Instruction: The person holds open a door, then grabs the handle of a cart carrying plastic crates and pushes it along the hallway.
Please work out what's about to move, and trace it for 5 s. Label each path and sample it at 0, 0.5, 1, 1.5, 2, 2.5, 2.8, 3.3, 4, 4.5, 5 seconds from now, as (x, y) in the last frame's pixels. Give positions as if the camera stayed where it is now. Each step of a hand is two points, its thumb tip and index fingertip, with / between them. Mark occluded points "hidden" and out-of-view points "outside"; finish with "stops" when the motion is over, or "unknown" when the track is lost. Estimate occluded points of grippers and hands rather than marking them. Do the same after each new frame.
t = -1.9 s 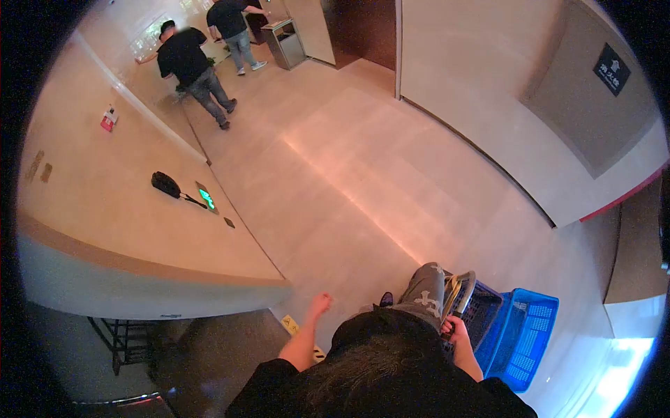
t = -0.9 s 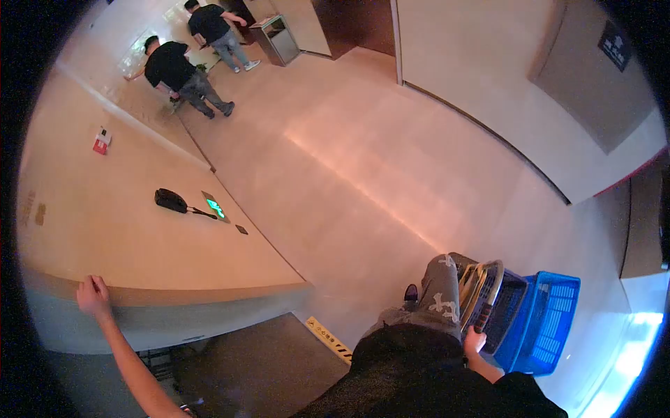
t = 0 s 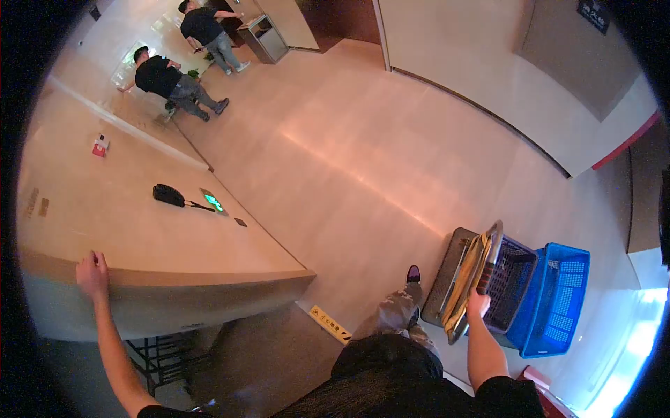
platform cart with plastic crates: (500, 287) (500, 299) stops

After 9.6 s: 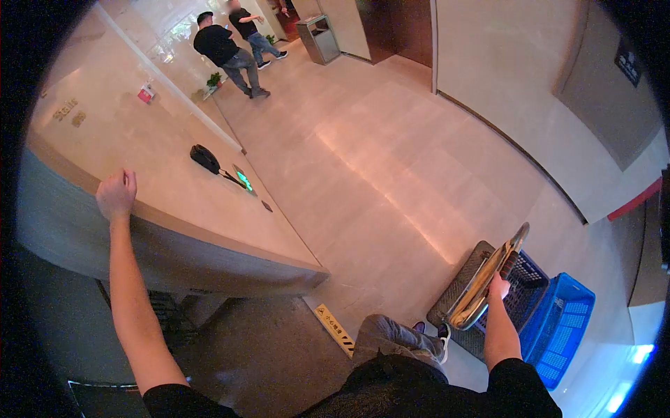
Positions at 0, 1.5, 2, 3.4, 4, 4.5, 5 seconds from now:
platform cart with plastic crates: (511, 302) (511, 303) (511, 303) (512, 303) (516, 303) (514, 297) (516, 279)
left hand: (126, 168)/(122, 179) (126, 168)/(121, 179) (126, 170)/(122, 181) (126, 173)/(121, 178) (129, 171)/(119, 177) (124, 171)/(114, 173) (201, 212)/(201, 213)

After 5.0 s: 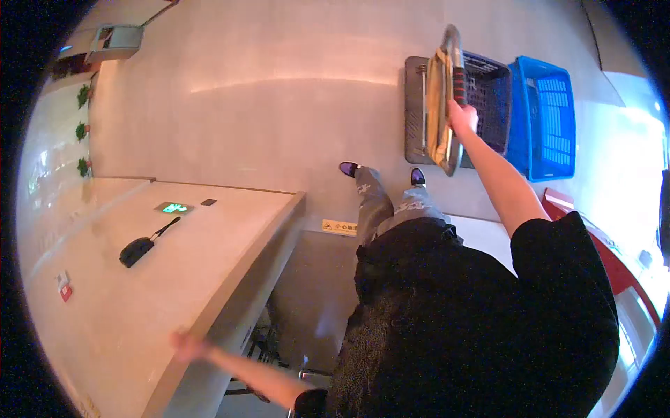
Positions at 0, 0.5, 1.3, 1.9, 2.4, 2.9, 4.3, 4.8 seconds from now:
platform cart with plastic crates: (479, 109) (467, 102) (392, 36) (301, 9) outside outside (134, 90) (119, 111)
left hand: (179, 329)/(180, 326) (258, 223)/(263, 224) (165, 145)/(168, 148) (135, 156)/(138, 158) (133, 94)/(136, 96) (131, 106)/(134, 110) (117, 134)/(120, 138) (109, 155)/(112, 156)
right hand: (450, 101)/(455, 114) (452, 99)/(458, 112) (386, 61)/(398, 71) (284, 30)/(303, 40) (260, 10)/(276, 20) outside/(249, 9) (113, 133)/(124, 137) (114, 151)/(122, 156)

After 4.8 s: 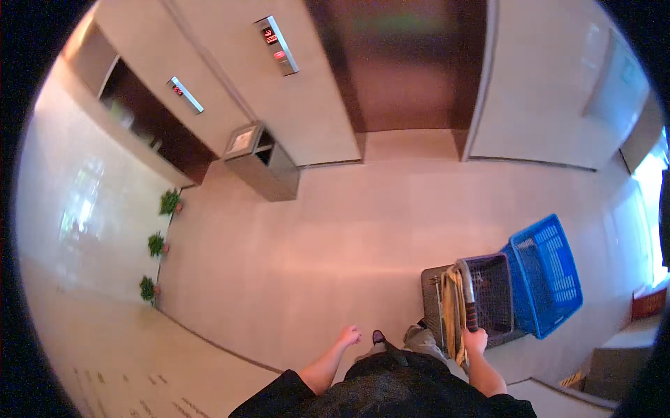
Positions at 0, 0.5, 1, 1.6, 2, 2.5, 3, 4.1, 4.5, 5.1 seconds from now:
platform cart with plastic crates: (490, 296) (472, 306) (472, 308) (490, 311) (505, 302) (494, 303) (489, 334) (486, 353) (481, 345) (475, 333)
left hand: (361, 332)/(361, 334) (330, 370)/(331, 371) (324, 353)/(326, 354) (345, 358)/(345, 358) (463, 318)/(468, 308) (459, 338)/(455, 336) (454, 382)/(446, 377) (473, 401)/(464, 400) (475, 395)/(467, 397) (480, 381)/(472, 384)
right hand: (467, 329)/(473, 334) (462, 331)/(470, 335) (452, 332)/(461, 336) (451, 336)/(457, 341) (445, 340)/(448, 344) (446, 356)/(451, 359) (445, 393)/(451, 392) (478, 410)/(482, 407) (483, 403)/(487, 401) (488, 386)/(491, 383)

